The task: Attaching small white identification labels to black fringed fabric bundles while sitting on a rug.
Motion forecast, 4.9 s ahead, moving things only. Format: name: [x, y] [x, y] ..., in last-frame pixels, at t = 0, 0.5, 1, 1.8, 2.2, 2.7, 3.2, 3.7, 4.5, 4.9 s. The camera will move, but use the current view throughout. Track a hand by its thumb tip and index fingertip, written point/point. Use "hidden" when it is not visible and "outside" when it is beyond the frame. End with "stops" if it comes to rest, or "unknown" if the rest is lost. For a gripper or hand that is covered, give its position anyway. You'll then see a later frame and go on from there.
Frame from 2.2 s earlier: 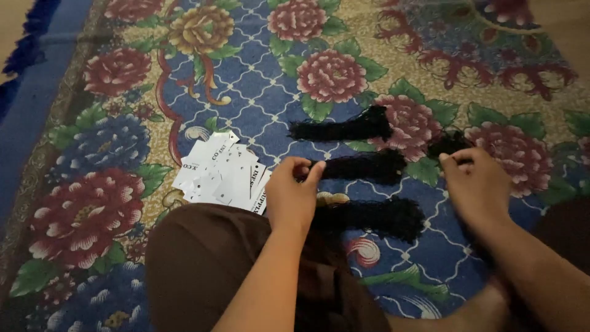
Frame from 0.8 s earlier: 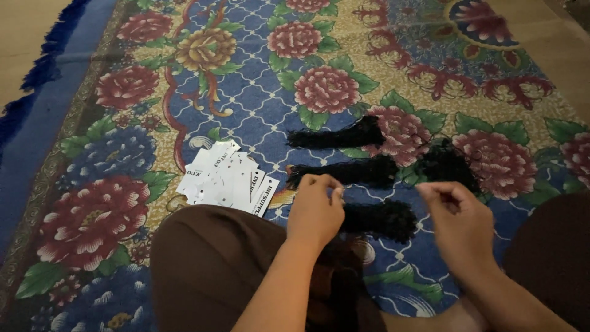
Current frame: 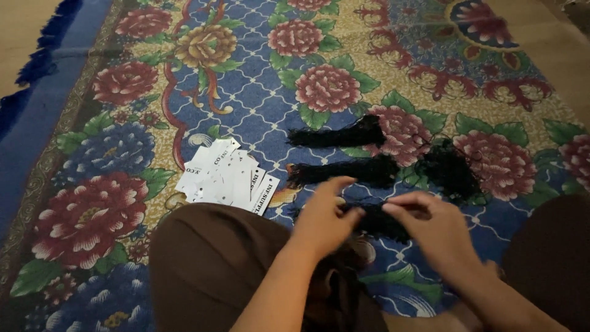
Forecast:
thin black string: [371, 206] [374, 206] [368, 182] [355, 163] [342, 160] hidden hidden hidden hidden hidden
left hand: [355, 216]/[352, 182] [362, 210]/[364, 213] [321, 181]/[328, 184] [307, 171]/[309, 170] [292, 169]/[294, 165] [291, 171]/[293, 169] [290, 171]/[291, 167] [291, 172]/[291, 167] [298, 176]/[298, 171] [304, 179]/[304, 175]
right hand: [390, 211]/[391, 210] [388, 210]/[385, 210] [425, 177]/[419, 182] [402, 163]/[410, 166] [393, 159]/[396, 160] [402, 148]/[402, 160] [486, 167]/[481, 162] [443, 191]/[453, 185] [443, 172]/[445, 174] [443, 186]/[447, 171]

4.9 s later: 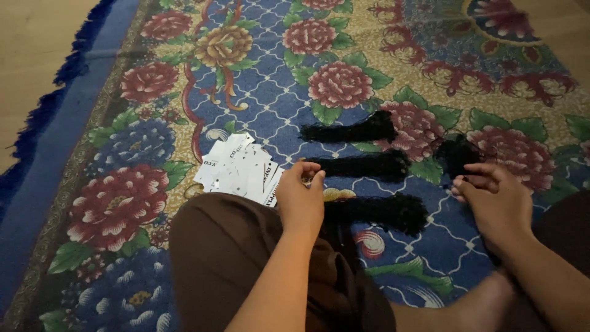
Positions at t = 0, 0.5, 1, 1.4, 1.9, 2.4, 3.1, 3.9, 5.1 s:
thin black string: hidden hidden hidden hidden [451, 175] [442, 171] [446, 177] [432, 171] [410, 185]
left hand: [319, 177]/[318, 173] [323, 182]/[322, 178] [325, 186]/[324, 181] [333, 186]/[330, 179] [348, 189]/[342, 180] [428, 178]/[429, 172] [441, 179]/[444, 180] [428, 175]/[429, 170] [357, 192]/[362, 185]
right hand: [462, 185]/[467, 170] [464, 182]/[464, 173] [464, 187]/[466, 172] [451, 190]/[450, 178] [457, 184]/[456, 179] [455, 178]/[453, 171] [449, 185]/[448, 171] [437, 179]/[435, 173] [457, 184]/[453, 171]

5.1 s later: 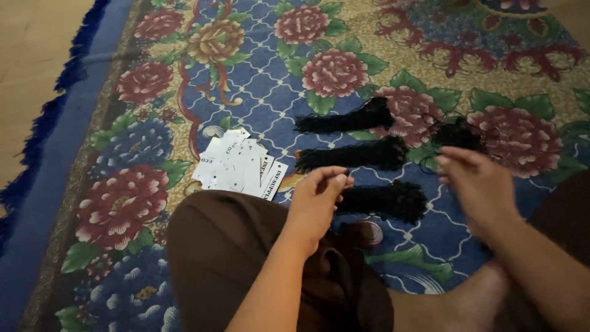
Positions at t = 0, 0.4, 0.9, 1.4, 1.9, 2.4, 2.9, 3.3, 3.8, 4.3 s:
thin black string: [395, 170] [356, 187] [376, 174] [372, 175] [369, 177] [344, 124] [337, 111] [337, 108] hidden hidden
left hand: [339, 181]/[345, 173] [355, 190]/[358, 187] [336, 185]/[341, 180] [334, 189]/[328, 178] [355, 191]/[360, 184] [296, 135]/[296, 140] [286, 123]/[289, 127] [291, 122]/[284, 126] [289, 128]/[282, 121] [291, 154]/[286, 145]
right hand: [444, 165]/[441, 153] [356, 190]/[355, 179] [402, 168]/[405, 162] [410, 169]/[408, 162] [381, 177]/[377, 171] [391, 116]/[393, 111] [382, 100]/[389, 93] [380, 98]/[390, 95] [444, 123]/[437, 131] [469, 123]/[471, 110]

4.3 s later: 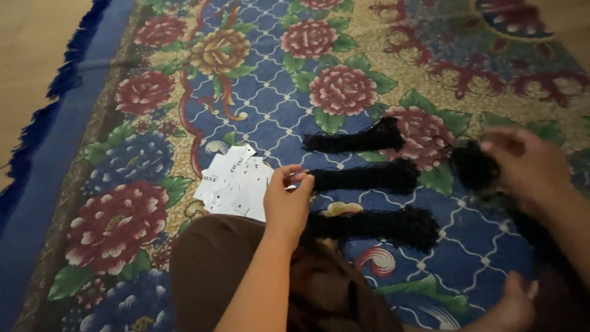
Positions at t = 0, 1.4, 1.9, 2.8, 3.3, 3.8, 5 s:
thin black string: hidden hidden [461, 165] [453, 189] [447, 194] [420, 195] [417, 200]
left hand: [308, 181]/[302, 170] [311, 187]/[305, 175] [338, 200]/[334, 185] [446, 195]/[445, 191] [417, 204]/[426, 207] [359, 205]/[369, 204] [345, 205]/[358, 215]
right hand: [489, 152]/[491, 137] [433, 158]/[437, 159] [468, 169]/[474, 167] [463, 191]/[460, 186] [482, 190]/[472, 177] [476, 193]/[473, 181] [481, 192]/[474, 187]

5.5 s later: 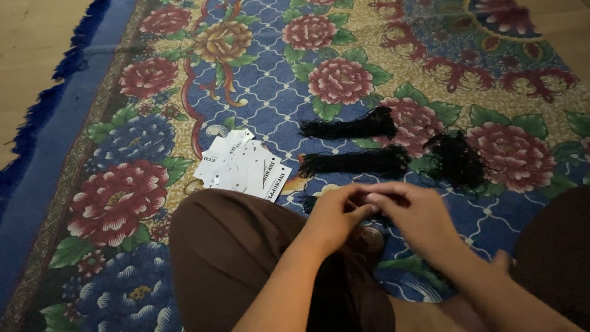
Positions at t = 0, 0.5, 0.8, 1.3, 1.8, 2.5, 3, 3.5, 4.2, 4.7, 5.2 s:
thin black string: [371, 197] [379, 191] [384, 182] [387, 167] [358, 149] hidden hidden hidden hidden hidden hidden
thin black string: hidden hidden hidden hidden hidden hidden hidden hidden hidden [425, 162] [413, 170]
left hand: [375, 211]/[377, 193] [372, 197]/[379, 198] [362, 188]/[371, 194] [329, 171]/[339, 177] [305, 157]/[307, 157] [304, 156]/[297, 155] [310, 156]/[303, 151] [318, 167]/[314, 155] [339, 174]/[328, 160] [373, 182]/[364, 165] [412, 185]/[416, 179]
right hand: [373, 201]/[368, 192] [387, 194]/[384, 188] [404, 184]/[396, 179] [440, 166]/[436, 163] [409, 151]/[406, 148] [413, 156]/[419, 153] [436, 176]/[439, 171] [456, 167]/[451, 160] [448, 170]/[450, 164] [427, 172]/[434, 160] [425, 176]/[417, 167]

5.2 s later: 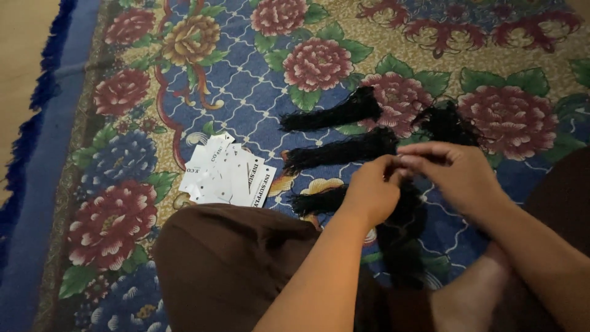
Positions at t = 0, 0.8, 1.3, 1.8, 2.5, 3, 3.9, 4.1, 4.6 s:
tangled clump of black strings: [445, 126] [428, 149] [433, 145] [442, 144] [435, 149] [422, 150] stops
thin black string: [399, 159] [454, 149] [422, 171] [444, 151] [407, 147] [393, 151] [422, 137] [420, 144] [376, 165]
left hand: [399, 176]/[404, 168] [392, 172]/[393, 175] [418, 184]/[421, 184] [415, 171]/[421, 169] [354, 165]/[364, 161] [359, 162]/[370, 160] [363, 164]/[374, 163] [361, 176]/[372, 182] [336, 184]/[344, 185]
right hand: [412, 165]/[403, 154] [521, 125]/[523, 116] [430, 162]/[417, 155] [472, 130]/[470, 123] [459, 138]/[459, 132] [422, 151]/[416, 142] [488, 108]/[486, 110] [479, 115]/[484, 111] [414, 148]/[410, 144]

